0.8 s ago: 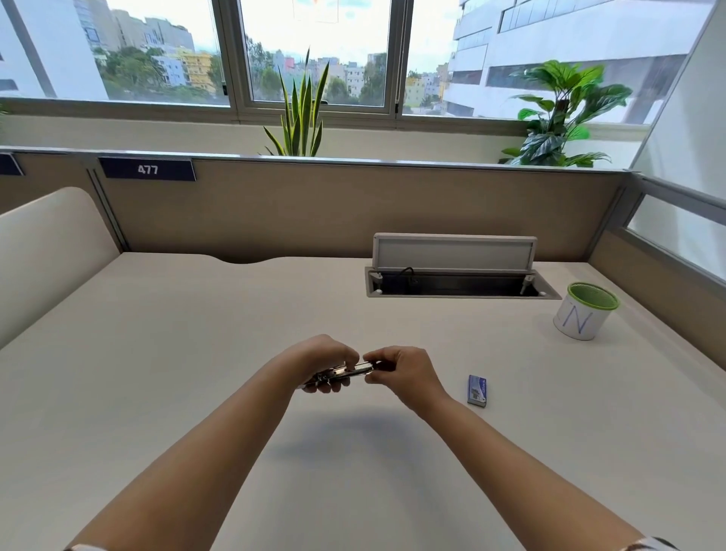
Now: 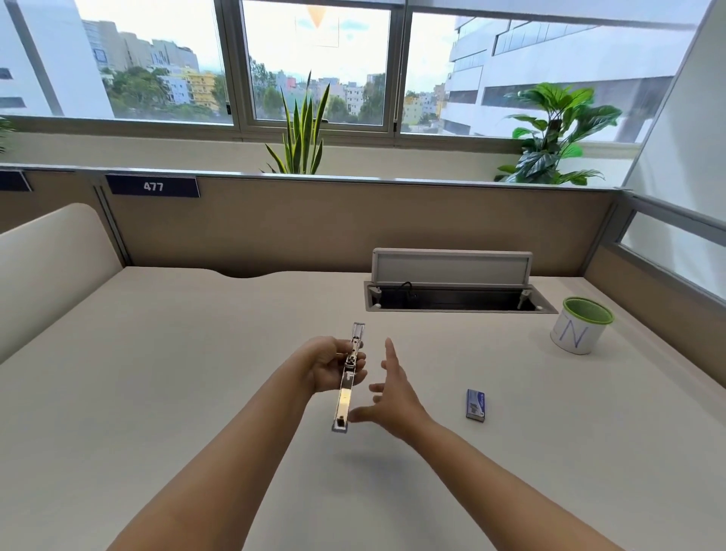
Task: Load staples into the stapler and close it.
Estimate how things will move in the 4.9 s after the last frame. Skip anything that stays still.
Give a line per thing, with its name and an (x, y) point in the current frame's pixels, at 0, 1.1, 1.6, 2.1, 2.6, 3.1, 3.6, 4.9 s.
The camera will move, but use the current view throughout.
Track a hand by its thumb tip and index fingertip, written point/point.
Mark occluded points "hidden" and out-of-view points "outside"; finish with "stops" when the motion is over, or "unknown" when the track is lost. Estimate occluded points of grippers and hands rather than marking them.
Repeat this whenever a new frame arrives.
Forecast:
small blue and silver stapler: (349, 373) (376, 352) (382, 365) (383, 369) (384, 361) (414, 372) (443, 363) (479, 383)
small blue staple box: (475, 404) (475, 404) (475, 404) (475, 404) (475, 404) hidden hidden (439, 384)
left hand: (352, 353)/(362, 352) (387, 366)/(386, 358) (393, 374)/(392, 368) (393, 380)/(391, 371) (383, 369)/(403, 372) (413, 375)/(424, 385) (437, 374)/(452, 377) (428, 397)/(424, 376)
right hand: (343, 419)/(385, 338) (377, 333)/(367, 340) (384, 334)/(380, 346) (387, 336)/(384, 346) (392, 340)/(382, 365) (418, 362)/(403, 367) (439, 377)/(444, 364) (475, 400)/(479, 397)

